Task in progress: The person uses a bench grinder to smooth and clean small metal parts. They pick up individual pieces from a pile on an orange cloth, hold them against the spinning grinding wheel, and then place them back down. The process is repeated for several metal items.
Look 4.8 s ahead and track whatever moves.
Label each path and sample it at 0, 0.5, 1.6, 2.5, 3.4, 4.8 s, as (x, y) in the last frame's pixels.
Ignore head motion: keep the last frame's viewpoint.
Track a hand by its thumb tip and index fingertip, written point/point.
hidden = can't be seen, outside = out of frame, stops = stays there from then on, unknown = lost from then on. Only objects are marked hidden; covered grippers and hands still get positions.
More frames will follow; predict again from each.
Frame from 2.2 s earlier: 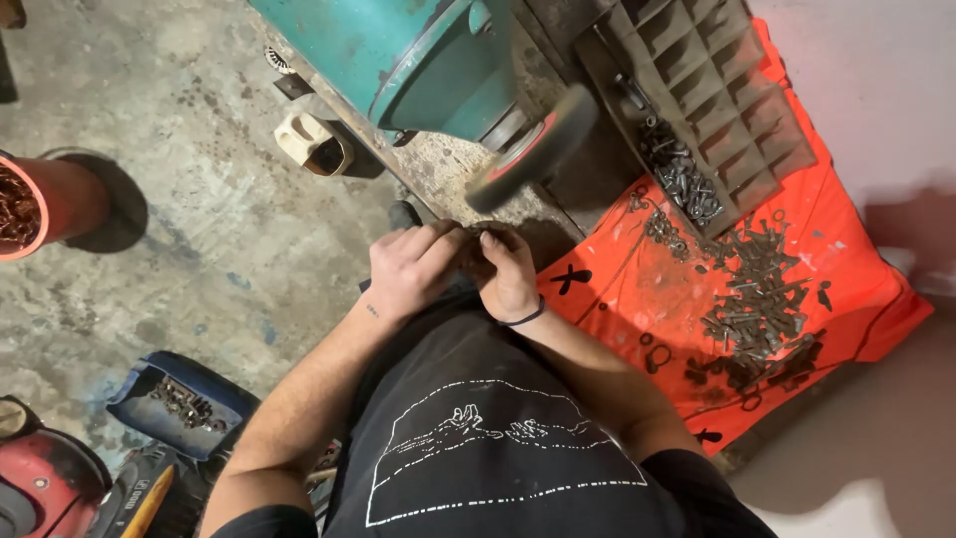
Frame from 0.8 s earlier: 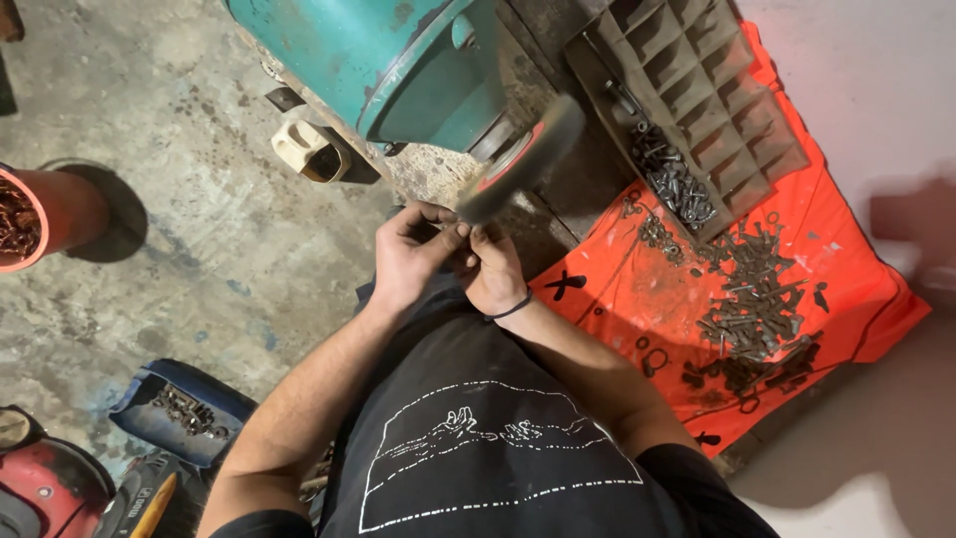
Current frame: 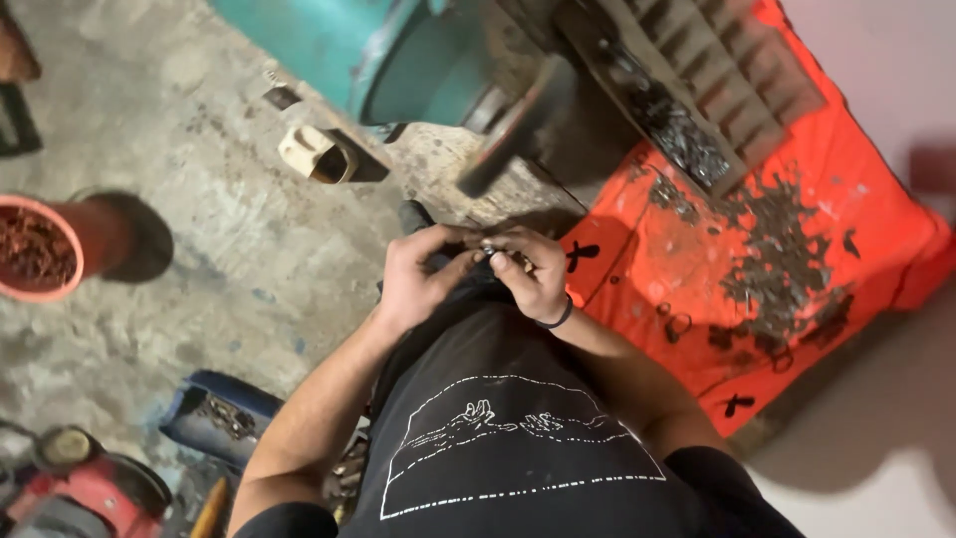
small metal nut: (488, 251) (719, 135) hidden hidden hidden hidden
small metal washer: hidden hidden (643, 169) (557, 248) (490, 218) (497, 194)
left hand: (475, 254)/(472, 237) (528, 273)/(515, 274) (573, 281)/(567, 274) (557, 257)/(560, 248) (482, 224)/(486, 216) (489, 196)/(490, 194)
right hand: (495, 256)/(491, 245) (721, 145)/(733, 138) (645, 190)/(646, 172) (584, 255)/(583, 242) (500, 220)/(502, 209) (508, 197)/(505, 195)

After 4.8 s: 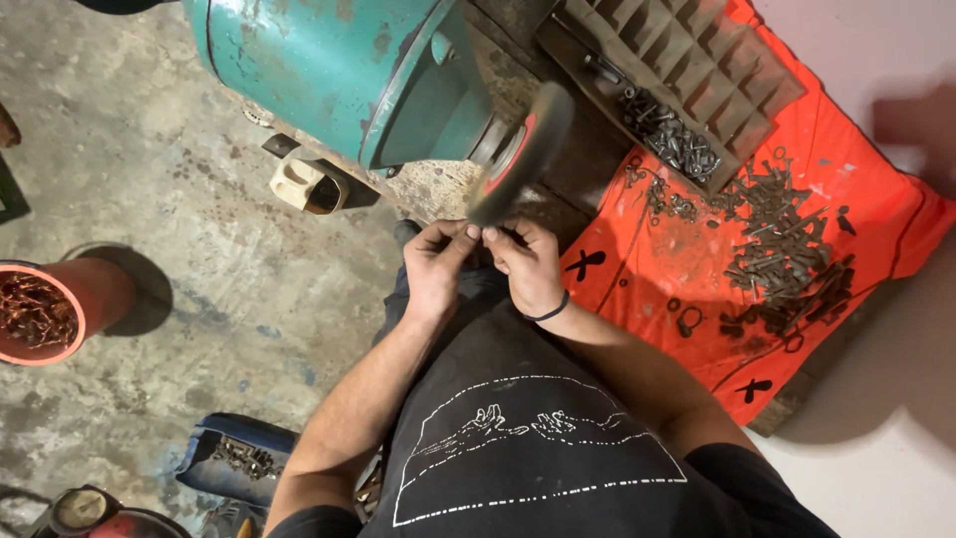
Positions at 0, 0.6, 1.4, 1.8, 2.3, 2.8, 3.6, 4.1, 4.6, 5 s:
small metal washer: (481, 229) (486, 229) (485, 230) (484, 230) (487, 231) (486, 231) (487, 235) (493, 271) (493, 264) (489, 250)
left hand: (473, 232)/(474, 230) (474, 233)/(476, 232) (473, 235)/(475, 237) (472, 235)/(475, 235) (475, 238)/(474, 237) (473, 237)/(472, 238) (475, 243)/(475, 244) (482, 278)/(487, 259) (474, 281)/(482, 261) (478, 255)/(476, 245)
right hand: (492, 233)/(488, 230) (496, 231)/(488, 234) (498, 231)/(493, 243) (497, 232)/(494, 246) (499, 231)/(488, 234) (496, 233)/(488, 241) (497, 237)/(490, 246) (492, 277)/(499, 271) (499, 271)/(498, 260) (503, 247)/(497, 244)

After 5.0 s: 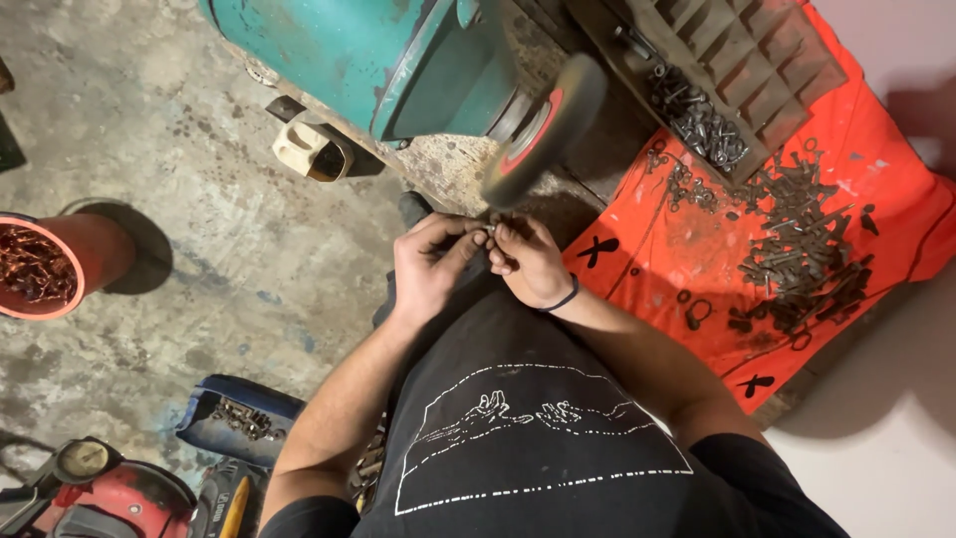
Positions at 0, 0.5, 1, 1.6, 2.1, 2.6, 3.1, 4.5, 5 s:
left hand: (479, 237)/(477, 226) (485, 220)/(478, 222) (484, 219)/(478, 217) (483, 218)/(476, 219) (482, 222)/(478, 218) (478, 227)/(474, 217) (475, 224)/(472, 217) (480, 217)/(472, 217) (477, 216)/(474, 214)
right hand: (504, 228)/(498, 225) (509, 217)/(506, 221) (506, 216)/(505, 213) (510, 213)/(500, 210) (509, 213)/(498, 207) (502, 221)/(495, 220) (497, 227)/(493, 218) (506, 208)/(499, 201) (504, 208)/(498, 207)

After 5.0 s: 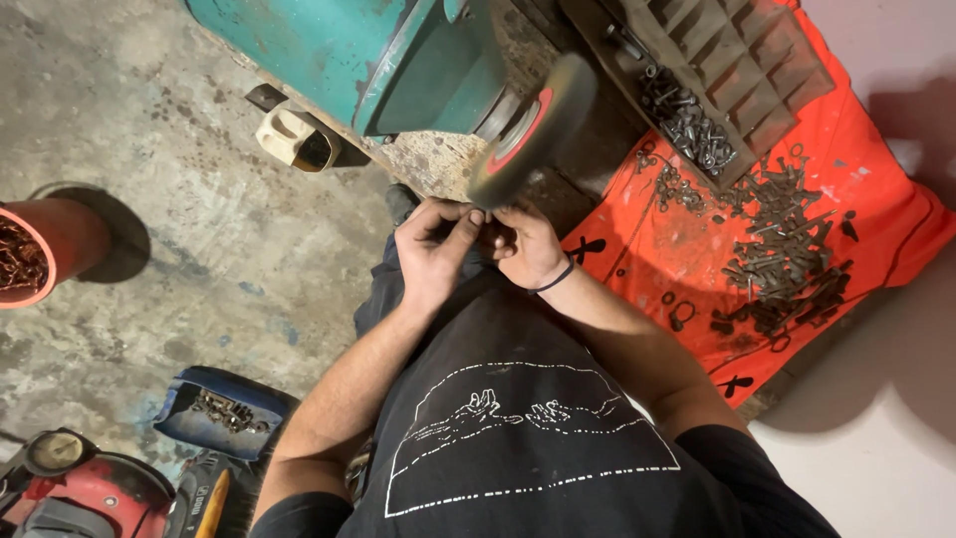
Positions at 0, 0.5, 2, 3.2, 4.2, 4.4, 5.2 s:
small metal washer: (485, 214) (486, 214) (470, 201) (514, 246) (458, 203) (487, 246) hidden
left hand: (476, 216)/(473, 213) (474, 216)/(471, 212) (461, 200)/(456, 203) (502, 261)/(502, 249) (450, 207)/(454, 206) (485, 251)/(486, 250) (654, 206)/(632, 206)
right hand: (502, 207)/(495, 206) (503, 201)/(493, 206) (482, 206)/(482, 200) (522, 248)/(528, 235) (535, 259)/(532, 250) (548, 260)/(552, 253) (681, 253)/(680, 245)

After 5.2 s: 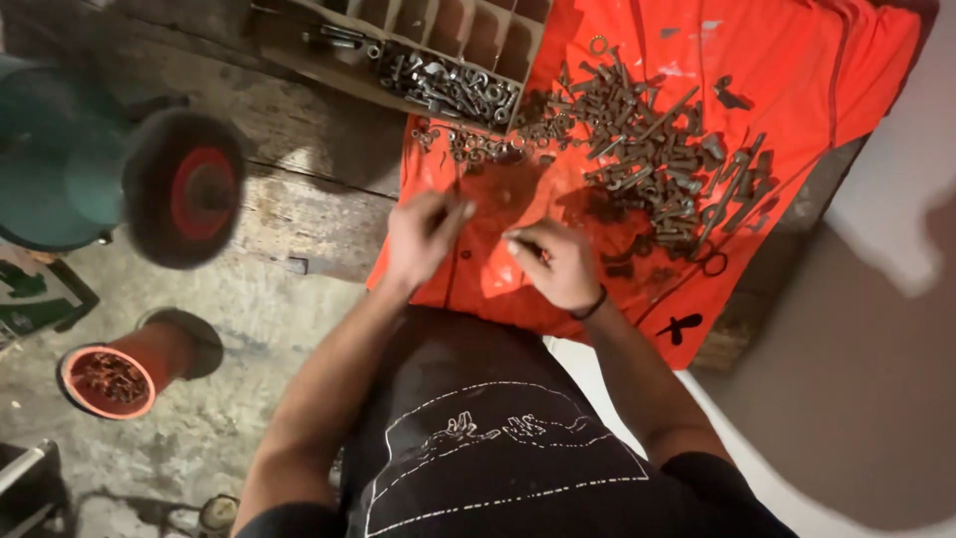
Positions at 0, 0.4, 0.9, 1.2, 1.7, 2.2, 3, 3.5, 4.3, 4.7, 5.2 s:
small metal washer: hidden (522, 166) (489, 219) (409, 273) (341, 281) (331, 270) stops
left hand: (468, 207)/(452, 215) (442, 265)/(442, 268) (449, 262)/(451, 250) (398, 284)/(395, 273) (334, 304)/(327, 291) (328, 301)/(302, 282) (320, 293)/(304, 275) (315, 287)/(304, 273) (311, 286)/(303, 276) stops
right hand: (513, 244)/(511, 235) (527, 183)/(525, 168) (497, 224)/(495, 217) (424, 271)/(422, 264) (363, 272)/(359, 269) (356, 254)/(354, 257) (351, 249)/(348, 251) (348, 250)/(343, 253) (351, 245)/(356, 260) (363, 244)/(364, 263) (350, 262)/(353, 261)

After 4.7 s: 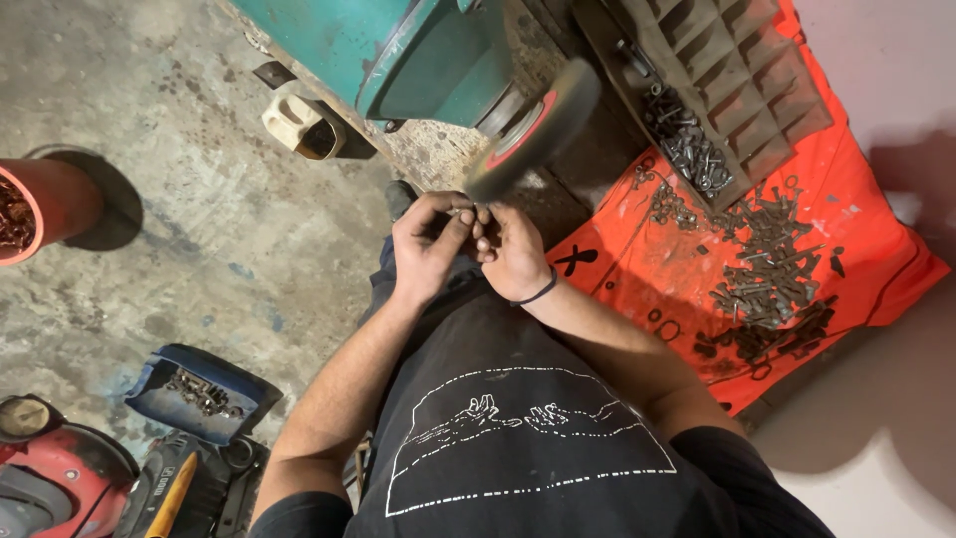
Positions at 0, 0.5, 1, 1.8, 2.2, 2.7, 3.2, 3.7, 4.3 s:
right hand: (498, 201)/(489, 218) (490, 212)/(485, 211) (492, 211)/(489, 210) (494, 205)/(481, 206) (498, 203)/(489, 207) (488, 207)/(482, 221) (484, 198)/(477, 203) (483, 194)/(480, 200) (484, 218)/(484, 213)

